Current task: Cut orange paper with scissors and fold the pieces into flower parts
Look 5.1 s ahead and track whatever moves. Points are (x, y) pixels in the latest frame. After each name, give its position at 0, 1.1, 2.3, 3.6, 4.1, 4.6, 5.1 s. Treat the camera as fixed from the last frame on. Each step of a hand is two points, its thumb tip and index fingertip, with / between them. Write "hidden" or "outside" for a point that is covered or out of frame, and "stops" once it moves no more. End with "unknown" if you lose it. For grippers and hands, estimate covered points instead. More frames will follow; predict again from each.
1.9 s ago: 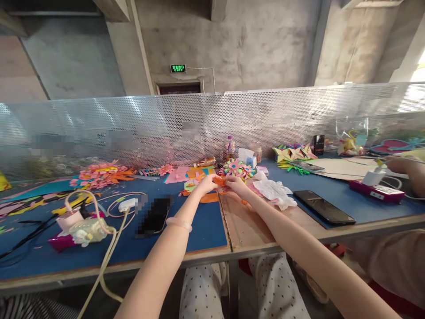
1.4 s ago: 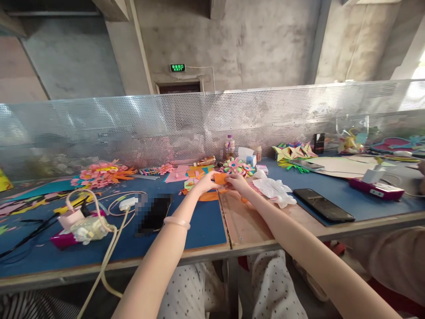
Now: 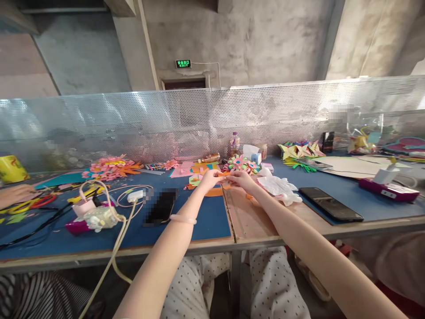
left hand: (228, 177)/(225, 176) (227, 176)/(225, 176) (227, 178)/(224, 179) (225, 178)/(216, 182) (226, 176)/(223, 177) stops

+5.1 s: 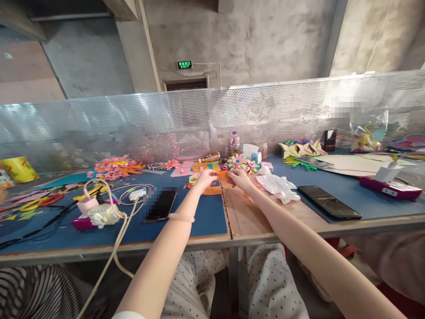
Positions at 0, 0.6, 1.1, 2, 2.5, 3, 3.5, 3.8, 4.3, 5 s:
left hand: (223, 177)/(220, 174) (221, 171)/(221, 171) (220, 170)/(219, 169) (224, 172)/(224, 169) (224, 170)/(219, 165) (225, 170)/(224, 169) (228, 172)/(227, 168) (227, 173)/(226, 167) (226, 172)/(227, 169) (226, 173)/(225, 165)

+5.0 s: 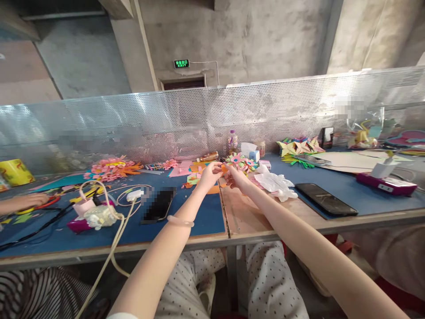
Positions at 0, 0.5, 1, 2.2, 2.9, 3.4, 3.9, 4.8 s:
left hand: (224, 172)/(223, 165) (225, 174)/(225, 168) (222, 174)/(222, 170) (221, 176)/(220, 173) (221, 176)/(222, 173) (222, 176)/(221, 171) (227, 174)/(223, 168) (224, 171)/(220, 168)
right hand: (226, 166)/(226, 178) (226, 173)/(226, 176) (223, 174)/(224, 176) (222, 176)/(225, 179) (223, 177)/(225, 179) (225, 174)/(224, 175) (226, 170)/(225, 171) (226, 167)/(224, 168)

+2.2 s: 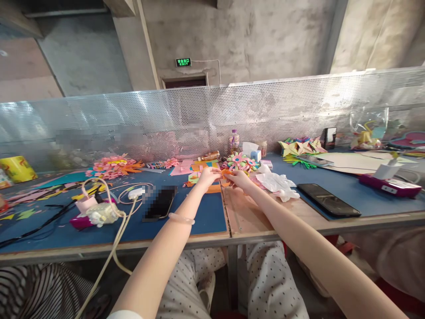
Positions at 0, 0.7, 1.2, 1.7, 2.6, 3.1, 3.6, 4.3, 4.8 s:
left hand: (223, 175)/(222, 172) (223, 175)/(223, 172) (224, 175)/(223, 170) (229, 173)/(225, 167) (226, 170)/(222, 167) (220, 162)/(225, 166) (226, 166)/(228, 167) stops
right hand: (224, 175)/(227, 178) (225, 176)/(226, 178) (227, 173)/(225, 174) (228, 169)/(226, 170) stops

